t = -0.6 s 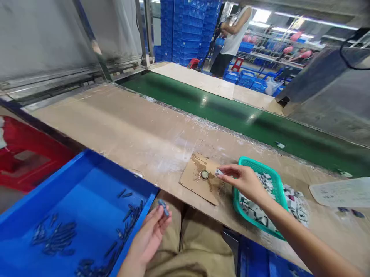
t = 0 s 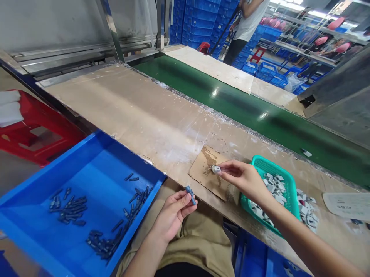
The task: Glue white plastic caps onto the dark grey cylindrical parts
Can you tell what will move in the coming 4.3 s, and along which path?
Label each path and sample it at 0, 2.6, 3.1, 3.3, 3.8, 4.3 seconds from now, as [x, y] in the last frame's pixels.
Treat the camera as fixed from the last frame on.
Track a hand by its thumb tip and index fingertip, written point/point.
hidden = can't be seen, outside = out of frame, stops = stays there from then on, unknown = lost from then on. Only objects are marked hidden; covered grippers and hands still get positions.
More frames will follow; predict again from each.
white plastic cap: hidden hidden hidden [266, 184] [232, 168] [215, 168]
dark grey cylindrical part: hidden hidden hidden hidden [164, 194] [193, 190]
right hand: [217, 174]/[217, 169] [256, 186]/[251, 177] [251, 191]/[250, 188] [265, 184]/[258, 181] [233, 172]/[232, 168] [218, 170]/[214, 166]

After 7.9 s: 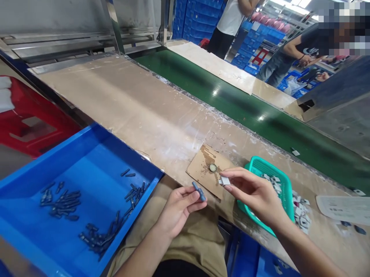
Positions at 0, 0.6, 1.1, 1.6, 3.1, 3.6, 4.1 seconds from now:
white plastic cap: [225, 181] [231, 200] [227, 203] [236, 203] hidden hidden hidden
dark grey cylindrical part: [199, 192] [216, 202] [218, 204] [219, 207] hidden hidden hidden
white plastic cap: hidden hidden hidden hidden hidden [258, 176] [250, 172]
left hand: [201, 193]/[200, 192] [220, 205]/[216, 202] [221, 204]/[218, 203] [209, 209]/[221, 211] unknown
right hand: [227, 186]/[222, 176] [235, 211]/[238, 203] [235, 213]/[234, 204] [237, 214]/[256, 208] [251, 192]/[241, 180] [258, 178]/[251, 171] [251, 177]/[245, 167]

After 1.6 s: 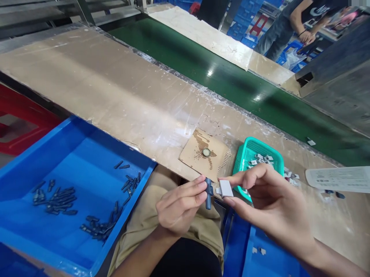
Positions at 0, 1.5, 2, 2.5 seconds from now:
white plastic cap: hidden hidden [250, 157] [242, 155]
right hand: [226, 200]/[245, 192] [243, 173]/[234, 162] [250, 160]/[243, 153] [243, 159]/[237, 149]

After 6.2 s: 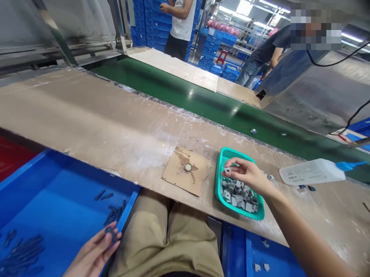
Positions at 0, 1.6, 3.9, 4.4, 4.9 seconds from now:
white plastic cap: [227, 170] [186, 199] hidden hidden hidden
dark grey cylindrical part: [112, 235] [182, 202] hidden hidden hidden
white plastic cap: hidden hidden hidden [244, 167] [202, 171]
left hand: [117, 234]/[113, 226] [179, 200]/[184, 202] unknown
right hand: [227, 173]/[228, 169] [194, 203]/[181, 193] [239, 169]/[235, 163] [241, 169]/[240, 161] [205, 174]/[210, 169]

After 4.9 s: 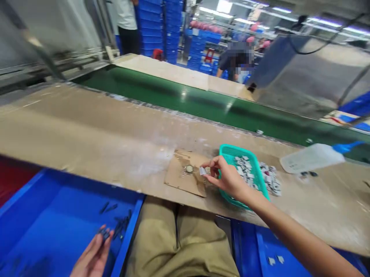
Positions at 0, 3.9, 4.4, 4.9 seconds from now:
white plastic cap: hidden hidden [253, 174] [242, 168]

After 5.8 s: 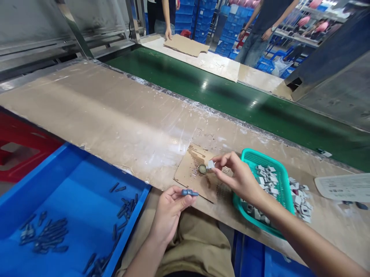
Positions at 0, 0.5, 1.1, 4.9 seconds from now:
white plastic cap: [210, 165] [230, 187] [248, 180] hidden
dark grey cylindrical part: [190, 193] [219, 190] [224, 184] hidden
left hand: [193, 195]/[187, 194] [212, 195]/[223, 196] [228, 186]/[220, 184] [144, 207]/[142, 192]
right hand: [214, 170]/[222, 169] [232, 196]/[238, 186] [249, 190]/[256, 185] [223, 165]/[214, 160]

